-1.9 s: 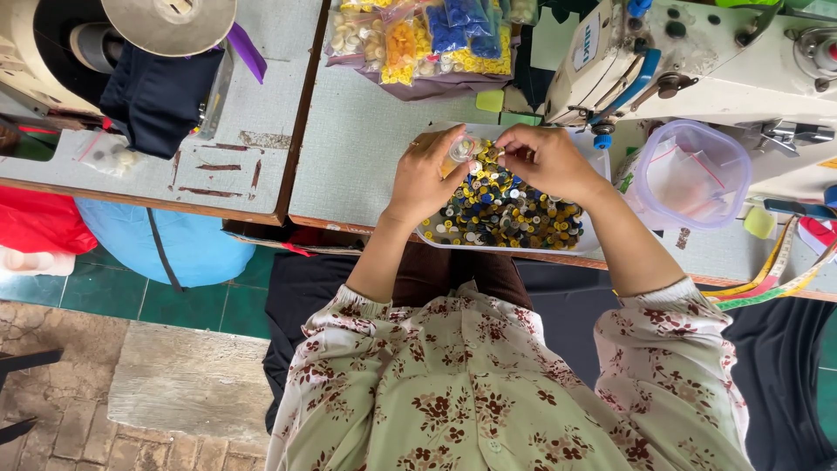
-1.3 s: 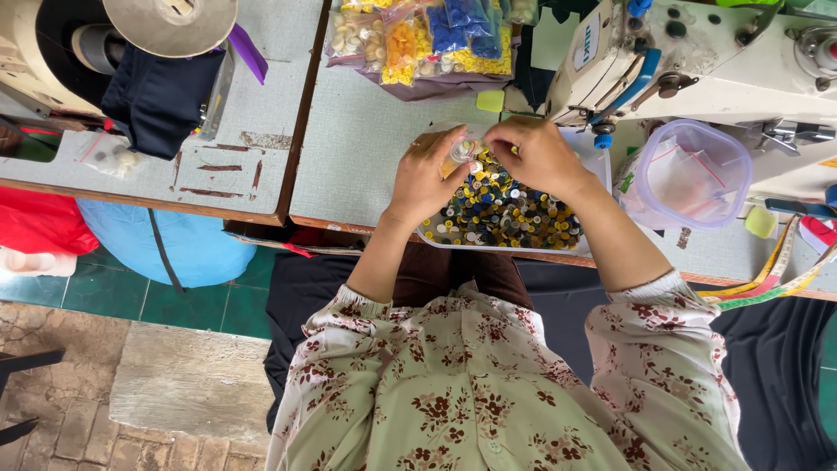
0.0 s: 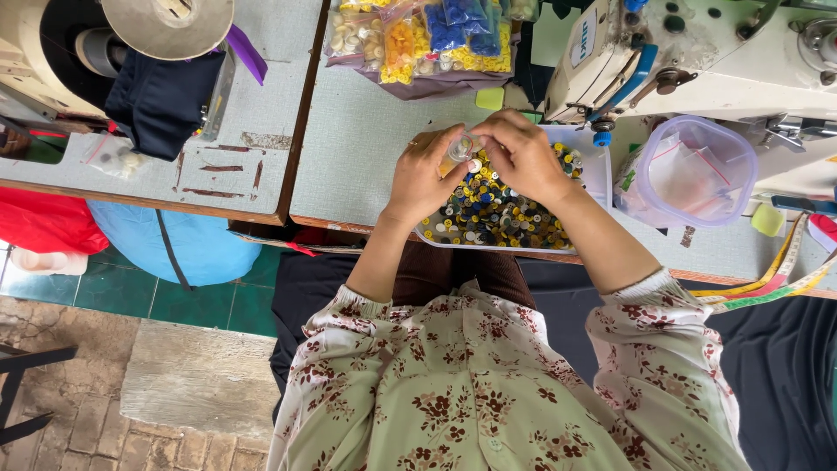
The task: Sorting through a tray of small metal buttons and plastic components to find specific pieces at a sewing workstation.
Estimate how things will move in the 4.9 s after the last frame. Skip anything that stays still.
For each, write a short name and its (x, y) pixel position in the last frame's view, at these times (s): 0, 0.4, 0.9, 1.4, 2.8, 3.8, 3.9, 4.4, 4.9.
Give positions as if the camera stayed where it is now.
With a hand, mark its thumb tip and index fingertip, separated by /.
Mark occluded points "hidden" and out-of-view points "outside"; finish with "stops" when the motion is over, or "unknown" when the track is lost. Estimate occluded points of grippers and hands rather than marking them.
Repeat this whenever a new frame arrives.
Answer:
right hand: (484, 135)/(472, 136) (470, 185)/(474, 173) (489, 147)/(481, 145) (479, 180)/(469, 185) (471, 183)/(471, 184) (484, 145)/(477, 143) (478, 148)/(468, 145) (481, 189)/(480, 184) (484, 174)/(480, 179)

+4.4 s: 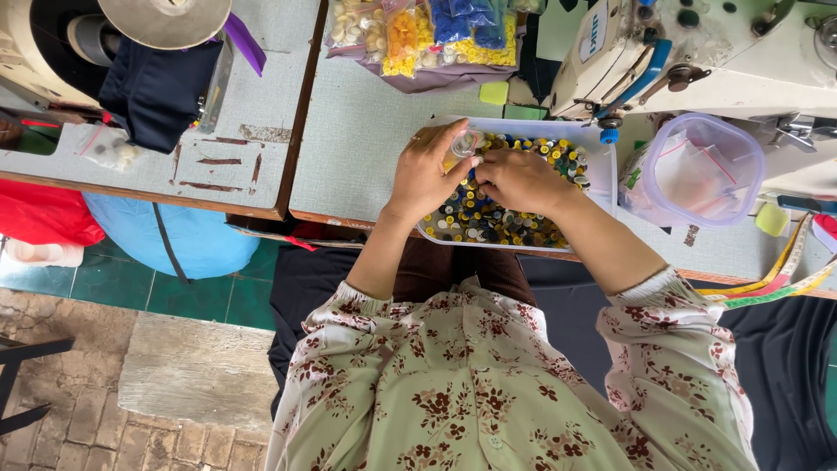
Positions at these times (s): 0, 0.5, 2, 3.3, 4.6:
right hand: (484, 185)/(483, 181) (487, 170)/(483, 175) (505, 140)/(498, 138) (490, 188)/(486, 184) (486, 141)/(484, 140)

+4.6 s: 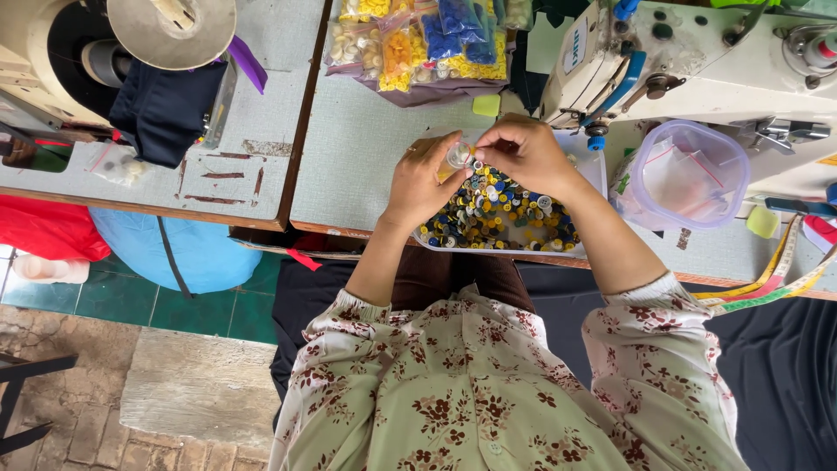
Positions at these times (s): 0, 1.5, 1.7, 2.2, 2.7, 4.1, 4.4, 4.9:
right hand: (479, 150)/(477, 149) (486, 208)/(478, 199) (493, 203)/(489, 200) (499, 225)/(487, 218) (467, 148)/(462, 143) (477, 149)/(461, 140) (547, 194)/(540, 166) (499, 158)/(485, 150)

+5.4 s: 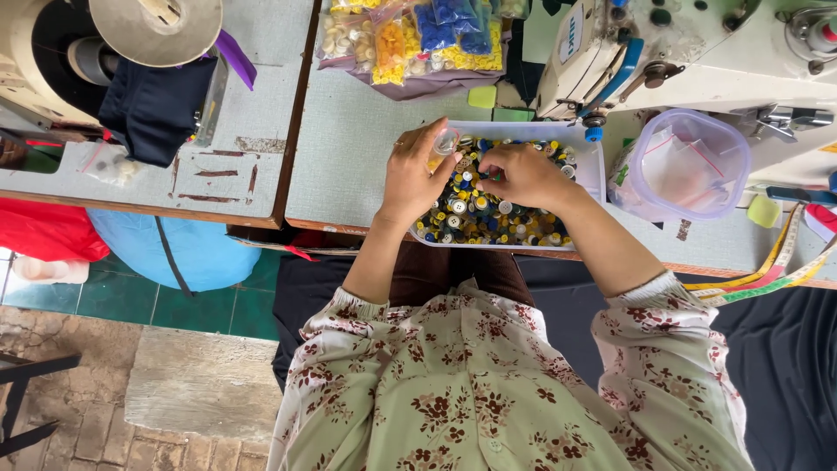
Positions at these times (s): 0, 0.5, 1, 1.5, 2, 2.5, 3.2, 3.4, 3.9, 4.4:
right hand: (481, 180)/(478, 169) (483, 166)/(483, 165) (482, 181)/(473, 186) (489, 176)/(485, 172) (465, 137)/(466, 131) (482, 135)/(470, 131) (472, 172)/(470, 169) (462, 170)/(454, 178) (468, 150)/(466, 153) (466, 152)/(458, 151)

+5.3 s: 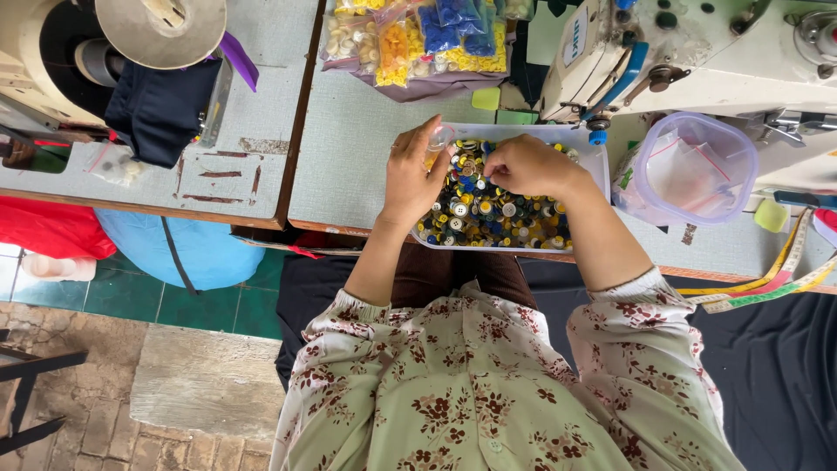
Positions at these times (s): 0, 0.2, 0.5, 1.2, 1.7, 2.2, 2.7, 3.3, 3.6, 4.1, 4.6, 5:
right hand: (492, 177)/(488, 178) (485, 180)/(484, 176) (485, 162)/(476, 165) (490, 172)/(481, 178) (482, 165)/(478, 173) (474, 170)/(472, 174) (481, 163)/(480, 165) (465, 174)/(462, 178) (462, 175)/(464, 176) (461, 180)/(458, 178) (468, 142)/(464, 139) (474, 144)/(461, 149)

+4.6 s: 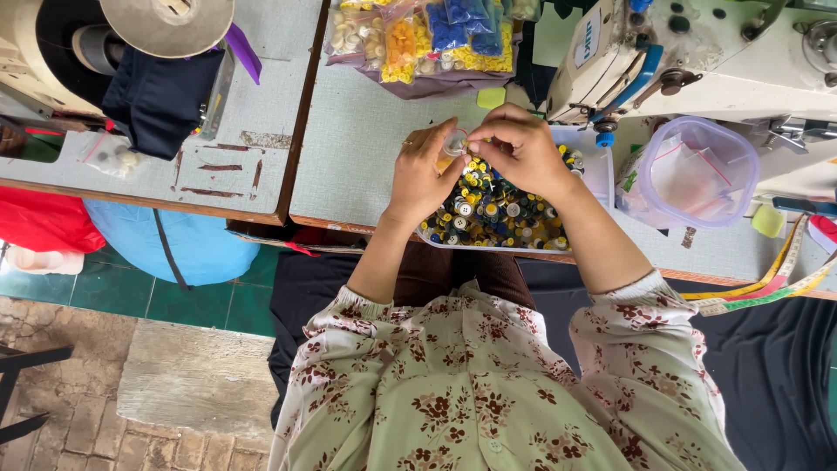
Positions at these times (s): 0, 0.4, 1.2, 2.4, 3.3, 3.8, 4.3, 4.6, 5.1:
right hand: (474, 141)/(470, 138) (479, 144)/(467, 148) (483, 130)/(476, 127) (508, 158)/(501, 158) (475, 160)/(474, 163) (476, 137)/(471, 134) (470, 188)/(463, 187) (476, 190)/(476, 191) (469, 196)/(467, 197)

